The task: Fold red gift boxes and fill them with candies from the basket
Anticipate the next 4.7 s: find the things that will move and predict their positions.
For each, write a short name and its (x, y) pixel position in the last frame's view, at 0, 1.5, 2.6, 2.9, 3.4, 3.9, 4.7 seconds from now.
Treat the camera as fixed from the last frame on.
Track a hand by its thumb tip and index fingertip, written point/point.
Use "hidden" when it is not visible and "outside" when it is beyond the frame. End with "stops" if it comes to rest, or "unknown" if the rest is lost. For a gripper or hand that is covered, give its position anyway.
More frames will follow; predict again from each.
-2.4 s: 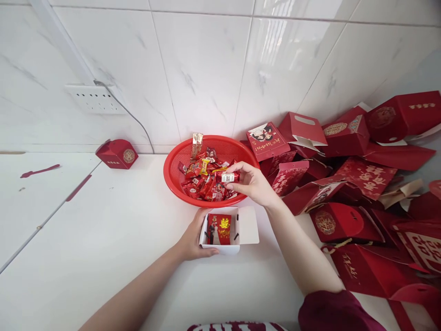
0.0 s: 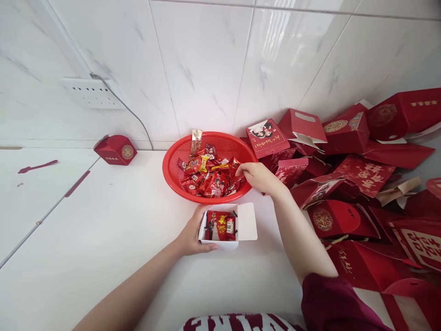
red gift box with double-happiness label and tan rope handle: (222, 227) (222, 226) (217, 251) (218, 254) (177, 240) (104, 177) (107, 162)
small red wrapped candy: (234, 171) (232, 188) hidden hidden hidden hidden hidden
left hand: (217, 250)/(214, 206) (218, 247)/(215, 204) (209, 247)/(209, 221) (202, 252)/(220, 238) (178, 255)/(173, 227) (112, 169)/(90, 165) (118, 155)/(98, 152)
right hand: (247, 172)/(236, 178) (238, 187)/(237, 187) (237, 267)/(229, 257) (228, 250)/(227, 227) (232, 248)/(228, 227) (228, 251)/(223, 232) (228, 246)/(220, 234)

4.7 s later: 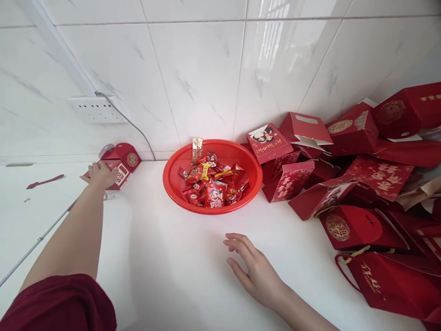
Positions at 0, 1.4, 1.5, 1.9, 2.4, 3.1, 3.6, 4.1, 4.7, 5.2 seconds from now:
red gift box with round gold emblem and tan rope handle: (353, 228) (353, 228) (353, 228) (350, 221) (248, 270) (238, 265) (230, 256) (229, 256) (234, 258) (237, 266)
left hand: (121, 167)/(103, 164) (251, 281)/(262, 254) (250, 278)/(261, 252) (249, 272)/(260, 250) (202, 245)/(208, 237) (216, 245)/(212, 233) (213, 251)/(220, 231) (212, 250)/(220, 230) (216, 255)/(222, 231) (240, 302)/(227, 233)
right hand: (235, 261)/(225, 247) (417, 199)/(390, 195) (409, 196)/(390, 193) (370, 210)/(356, 199) (303, 263)/(283, 280) (284, 284)/(281, 302) (277, 280)/(260, 282) (259, 277)/(254, 269) (257, 249)/(249, 231) (256, 245)/(248, 246)

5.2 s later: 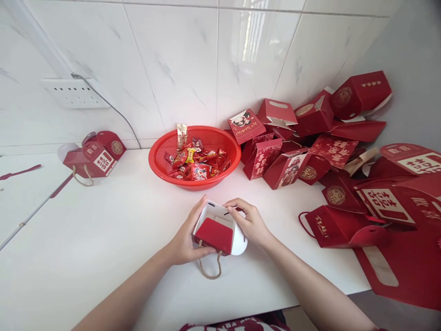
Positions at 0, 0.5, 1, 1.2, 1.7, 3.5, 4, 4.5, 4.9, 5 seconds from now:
red gift box with round gold emblem and tan rope handle: (216, 230) (215, 231) (214, 222) (211, 210) (211, 210) (212, 213) (211, 212) (212, 214) stops
red candy packet with white edges: hidden hidden hidden hidden hidden (198, 175) (209, 167) (210, 181) (211, 196) (209, 201)
left hand: (215, 250)/(205, 200) (218, 249)/(203, 200) (214, 247)/(198, 193) (215, 234)/(198, 183) (211, 235)/(203, 187) (209, 236)/(205, 197) stops
right hand: (229, 207)/(223, 210) (223, 256)/(217, 203) (217, 247)/(229, 188) (214, 238)/(224, 179) (213, 235)/(227, 182) (195, 179)/(200, 182) (211, 168)/(199, 157) (212, 184)/(196, 168) (213, 202)/(207, 199) (214, 206)/(209, 206)

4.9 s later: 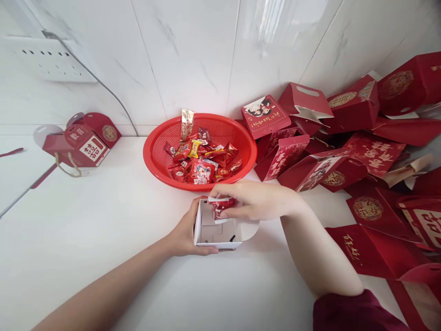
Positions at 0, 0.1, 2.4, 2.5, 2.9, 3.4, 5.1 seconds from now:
red gift box with round gold emblem and tan rope handle: (218, 226) (219, 227) (216, 222) (214, 217) (213, 214) (215, 218) (217, 218)
red candy packet with white edges: (222, 209) (218, 213) (206, 234) stops
red patterned wrapped candy: hidden hidden hidden hidden (227, 163) (241, 162) (212, 228)
left hand: (218, 253)/(214, 201) (218, 254)/(214, 202) (216, 253)/(210, 202) (214, 245)/(206, 196) (213, 242)/(204, 192) (213, 244)/(207, 196) (215, 247)/(210, 198)
right hand: (224, 217)/(215, 211) (223, 219)/(216, 217) (229, 160)/(225, 164) (222, 170)/(221, 170) (219, 170)/(223, 170) (242, 169)/(231, 165) (240, 176)/(228, 171)

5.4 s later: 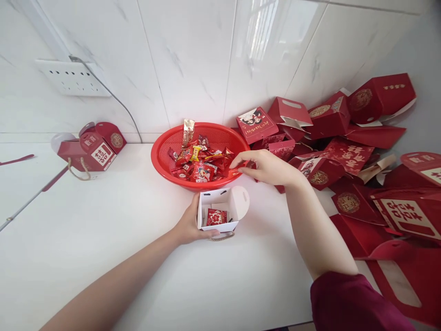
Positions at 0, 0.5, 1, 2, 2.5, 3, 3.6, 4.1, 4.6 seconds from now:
red gift box with round gold emblem and tan rope handle: (218, 211) (217, 223) (218, 224) (215, 234) (178, 230) (74, 188) (73, 177) (71, 174) (67, 174)
small red wrapped candy: (234, 172) (210, 217) (210, 217) hidden hidden hidden hidden hidden hidden
left hand: (218, 235)/(213, 195) (201, 237)/(205, 194) (190, 213)/(200, 201) (198, 228)/(203, 215) (187, 241)/(175, 214) (83, 180)/(65, 175) (86, 167)/(65, 162) (92, 164)/(67, 160) (202, 214)/(216, 205)
right hand: (242, 170)/(232, 171) (241, 195)/(232, 194) (243, 254)/(244, 190) (236, 241)/(228, 229) (212, 293)/(196, 277) (224, 259)/(214, 256) (223, 256)/(215, 256) (221, 255)/(215, 255) (254, 183)/(245, 176)

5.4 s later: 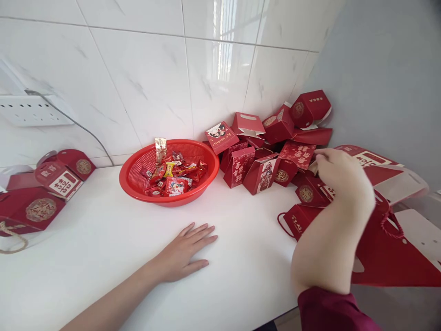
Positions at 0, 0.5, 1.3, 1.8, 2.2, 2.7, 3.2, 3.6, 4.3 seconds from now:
red gift box with double-happiness label and red cord handles: (340, 198) (340, 198) (340, 198) (353, 182) (286, 209) (178, 253) (182, 246) stops
left hand: (207, 263)/(219, 237) (207, 259)/(219, 236) (208, 258)/(219, 236) (208, 260)/(219, 237) (174, 242)/(185, 235) (163, 250)/(181, 241) (155, 241)/(160, 246) (142, 248)/(151, 249) (160, 243)/(164, 248)

